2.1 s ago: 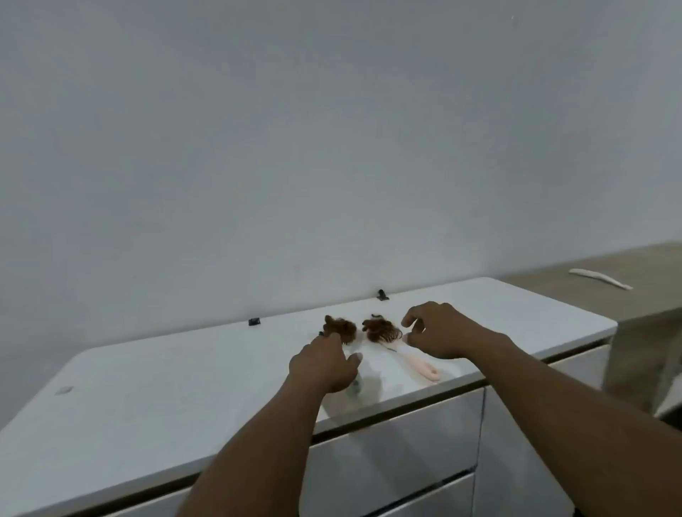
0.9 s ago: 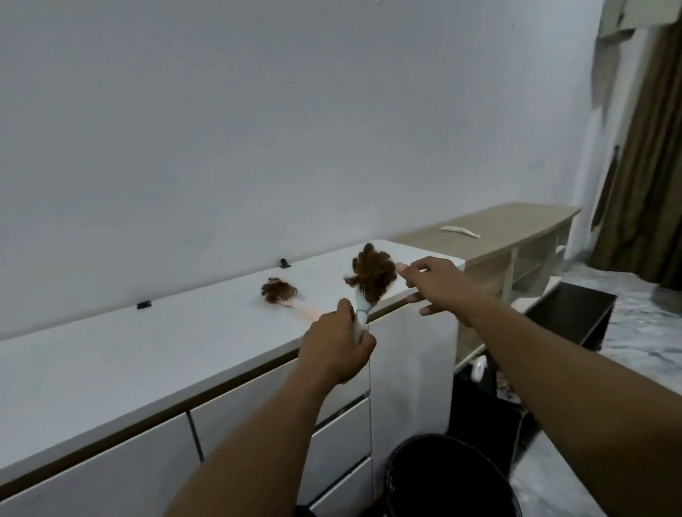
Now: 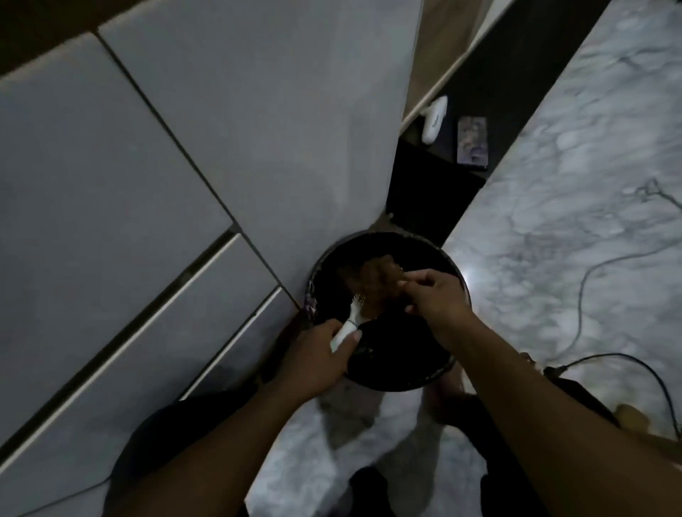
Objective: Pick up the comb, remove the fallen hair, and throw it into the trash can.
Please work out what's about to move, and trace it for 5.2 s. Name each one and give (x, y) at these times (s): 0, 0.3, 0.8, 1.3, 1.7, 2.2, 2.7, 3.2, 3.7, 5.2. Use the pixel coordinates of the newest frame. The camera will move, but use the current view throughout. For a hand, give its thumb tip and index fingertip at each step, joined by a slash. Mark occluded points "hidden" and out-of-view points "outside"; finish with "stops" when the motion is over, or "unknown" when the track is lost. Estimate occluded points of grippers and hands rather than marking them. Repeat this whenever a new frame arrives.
light blue hairbrush: (354, 318) (351, 309) (351, 297) (349, 296) (362, 299) (355, 291) (355, 291) (348, 291) (343, 289) (352, 290)
clump of brown hair: (376, 281) (373, 279) (368, 260) (372, 266) (390, 262) (380, 271) (382, 264) (372, 262) (394, 259) hidden
left hand: (360, 331)/(344, 349) (356, 320)/(345, 336) (356, 305)/(350, 316) (355, 303)/(344, 315) (362, 308)/(351, 305) (359, 300)/(347, 311) (360, 299)/(349, 310) (349, 298)/(342, 306) (350, 295)/(341, 310) (357, 298)/(343, 311)
right hand: (402, 285)/(400, 283) (399, 280)/(394, 281) (360, 282)/(372, 251) (388, 271)/(386, 270) (363, 266)/(378, 251) (380, 259)/(383, 254) (380, 264)/(385, 263) (353, 286)/(367, 246) (394, 261)/(395, 257) (377, 289)/(389, 281)

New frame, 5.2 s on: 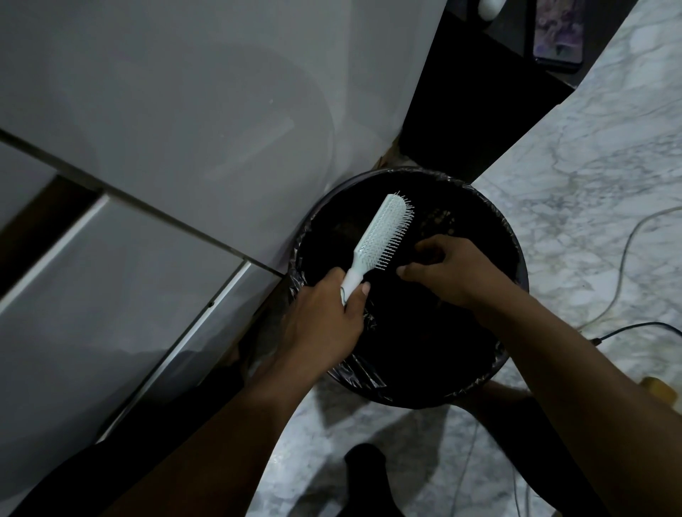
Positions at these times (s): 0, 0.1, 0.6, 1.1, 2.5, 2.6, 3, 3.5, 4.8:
light blue hairbrush: (359, 267) (362, 269) (377, 276) (380, 279) (385, 280) (386, 280) (374, 280) (373, 279) (350, 273)
left hand: (366, 281)/(346, 300) (370, 283)/(350, 302) (386, 288)/(365, 311) (389, 295)/(369, 304) (395, 292)/(372, 316) (395, 292)/(371, 315) (384, 289)/(365, 315) (384, 288)/(368, 313) (358, 281)/(342, 303)
right hand: (396, 265)/(412, 249) (403, 235)/(415, 231) (426, 216)/(428, 230) (415, 207)/(420, 218) (437, 202)/(435, 213) (450, 196)/(444, 213) (468, 200)/(447, 214) (392, 233)/(401, 221) (411, 242)/(426, 253)

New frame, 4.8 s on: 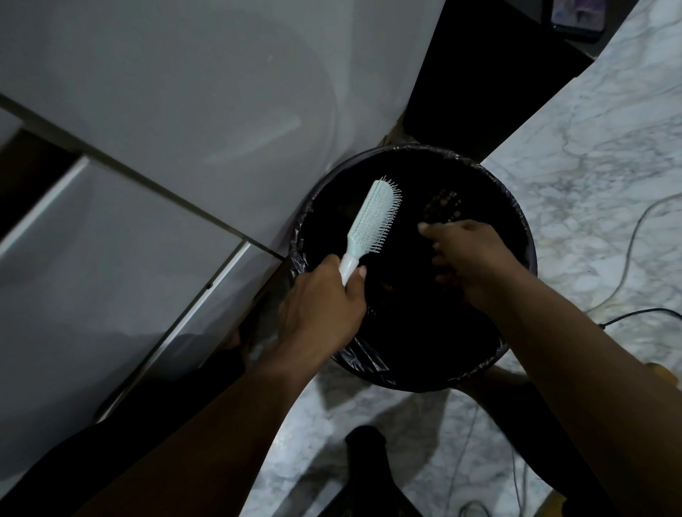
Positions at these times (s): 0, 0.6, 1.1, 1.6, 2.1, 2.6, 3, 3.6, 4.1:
light blue hairbrush: (353, 255) (371, 259) (366, 257) (385, 262) (380, 259) (370, 255) (374, 259) (379, 262) (368, 257)
left hand: (362, 263)/(344, 285) (382, 267)/(367, 293) (377, 264)/(365, 291) (395, 273)/(376, 299) (389, 269)/(366, 290) (380, 265)/(359, 289) (384, 270)/(364, 288) (389, 273)/(366, 288) (378, 266)/(358, 289)
right hand: (416, 223)/(432, 234) (402, 219)/(405, 240) (394, 205)/(412, 217) (419, 189)/(435, 198) (440, 184)/(435, 209) (434, 178)/(424, 203) (416, 200)/(423, 201) (432, 189)/(433, 206) (461, 187)/(440, 224)

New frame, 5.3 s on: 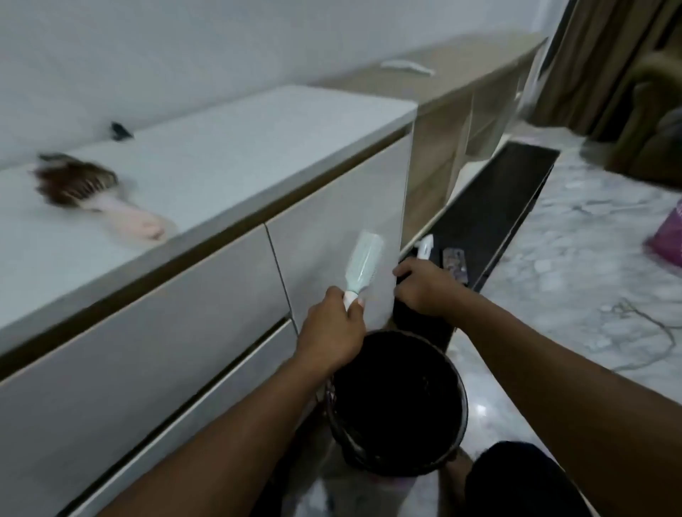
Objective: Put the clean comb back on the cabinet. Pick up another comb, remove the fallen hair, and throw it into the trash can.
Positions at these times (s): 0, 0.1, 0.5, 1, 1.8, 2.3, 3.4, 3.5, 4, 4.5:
light blue hairbrush: (353, 290) (351, 265) (276, 167) outside outside hidden outside stops
pink hairbrush: (109, 205) (109, 205) (109, 205) (109, 205) (109, 205) (109, 205) (109, 205) (92, 209) (169, 128) (363, 314)
clump of brown hair: (70, 180) (70, 180) (70, 180) (70, 180) (70, 180) (70, 180) (70, 180) (82, 165) (192, 64) (375, 263)
left hand: (359, 294)/(348, 310) (358, 270)/(346, 287) (273, 161)/(252, 194) outside outside outside (92, 201)/(68, 207) (91, 198)/(72, 208) (158, 128)/(134, 145) (373, 323)/(355, 325)
right hand: (394, 289)/(392, 276) (401, 263)/(398, 244) (374, 168)/(364, 138) outside/(7, 78) outside outside (161, 153)/(155, 156) (160, 146)/(153, 148) (212, 74)/(245, 58) (380, 272)/(389, 272)

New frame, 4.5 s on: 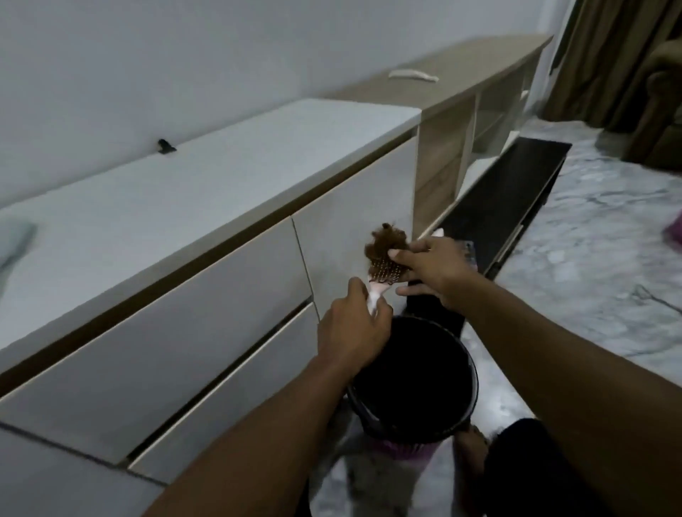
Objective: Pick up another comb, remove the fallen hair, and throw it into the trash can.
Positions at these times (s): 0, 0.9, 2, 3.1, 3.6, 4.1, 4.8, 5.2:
pink hairbrush: (376, 290) (394, 367) (386, 355) (384, 352) (385, 354) stops
clump of brown hair: (386, 247) (402, 345) (406, 340) (409, 342) (409, 342) (409, 346) (421, 345) (410, 346)
left hand: (385, 295)/(370, 298) (396, 364)/(387, 382) (391, 359)/(381, 365) (386, 356)/(381, 361) (390, 356)/(381, 362) (391, 361)/(385, 366) stops
right hand: (390, 253)/(398, 255) (409, 348)/(416, 349) (415, 339)/(414, 334) (399, 328)/(406, 325) (409, 336)/(411, 336) (390, 349)/(399, 328) (415, 341)/(418, 342) (388, 352)/(398, 342)

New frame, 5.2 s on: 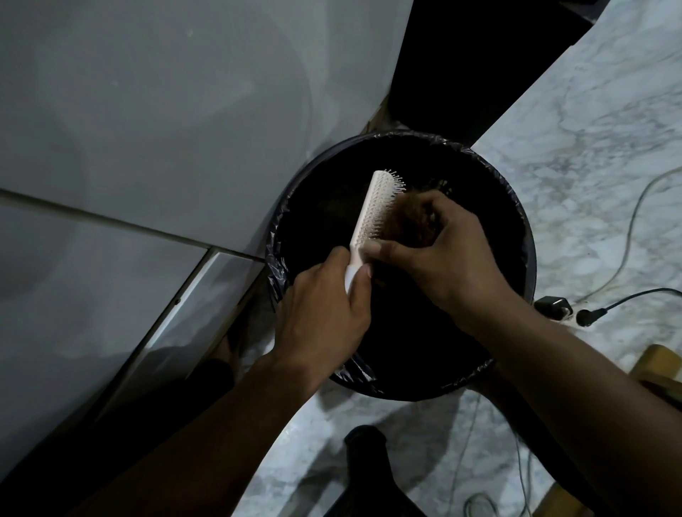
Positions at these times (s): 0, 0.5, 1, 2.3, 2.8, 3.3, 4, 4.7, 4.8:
pink hairbrush: (358, 254) (344, 259) (337, 249) (369, 250) (339, 238) (365, 249) (367, 250) (348, 247) (345, 247)
clump of brown hair: (410, 219) (436, 196) (460, 193) hidden hidden hidden hidden hidden hidden
left hand: (369, 264)/(353, 279) (355, 258)/(341, 278) (347, 247)/(329, 274) (380, 261)/(360, 271) (351, 242)/(334, 264) (374, 253)/(363, 279) (374, 254)/(361, 283) (361, 246)/(343, 280) (357, 245)/(338, 280)
right hand: (363, 249)/(387, 213) (414, 212)/(410, 201) (435, 207)/(434, 199) (384, 198)/(378, 252) (426, 216)/(446, 251) (377, 214)/(392, 227) (373, 213)/(398, 168) (456, 168)/(427, 219) (473, 168)/(438, 221)

